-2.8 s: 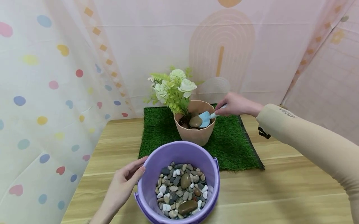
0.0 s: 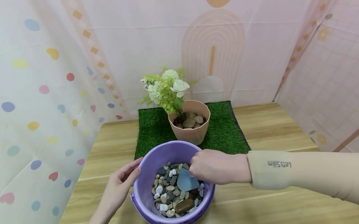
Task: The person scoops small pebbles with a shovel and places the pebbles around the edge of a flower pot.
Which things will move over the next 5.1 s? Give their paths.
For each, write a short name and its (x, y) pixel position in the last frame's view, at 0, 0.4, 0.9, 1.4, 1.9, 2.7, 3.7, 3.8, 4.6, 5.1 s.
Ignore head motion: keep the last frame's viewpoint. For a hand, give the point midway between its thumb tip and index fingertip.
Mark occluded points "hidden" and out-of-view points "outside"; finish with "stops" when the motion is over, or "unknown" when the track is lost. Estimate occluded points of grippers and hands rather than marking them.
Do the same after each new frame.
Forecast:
light blue plastic shovel: (189, 177) (186, 178) (178, 187) (178, 187) (176, 189) (180, 178) (206, 137) (207, 133) (215, 106) (212, 106)
scoop of small pebbles: hidden hidden (166, 201) (165, 202) (163, 203) (158, 192) (183, 141) (185, 136) (198, 106) (196, 106)
right hand: (190, 175) (186, 177) (176, 187) (174, 184) (173, 185) (182, 168) (211, 133) (212, 129) (216, 105) (211, 103)

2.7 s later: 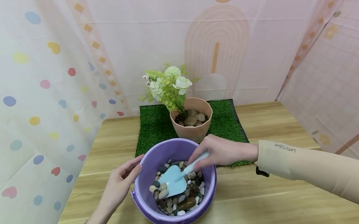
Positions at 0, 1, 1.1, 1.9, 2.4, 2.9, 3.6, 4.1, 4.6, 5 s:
light blue plastic shovel: (181, 176) (209, 136) (210, 132) (218, 104) (214, 104) (208, 103) (203, 101) (211, 103) (221, 114) (234, 126)
scoop of small pebbles: (159, 190) (185, 140) (187, 134) (201, 104) (198, 104) (194, 112) hidden hidden hidden hidden
right hand: (183, 167) (213, 132) (215, 128) (219, 103) (213, 101) (204, 102) (203, 103) (209, 107) (221, 115) (238, 129)

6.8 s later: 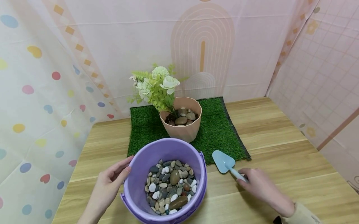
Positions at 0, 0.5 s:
right hand: (227, 178) (221, 186)

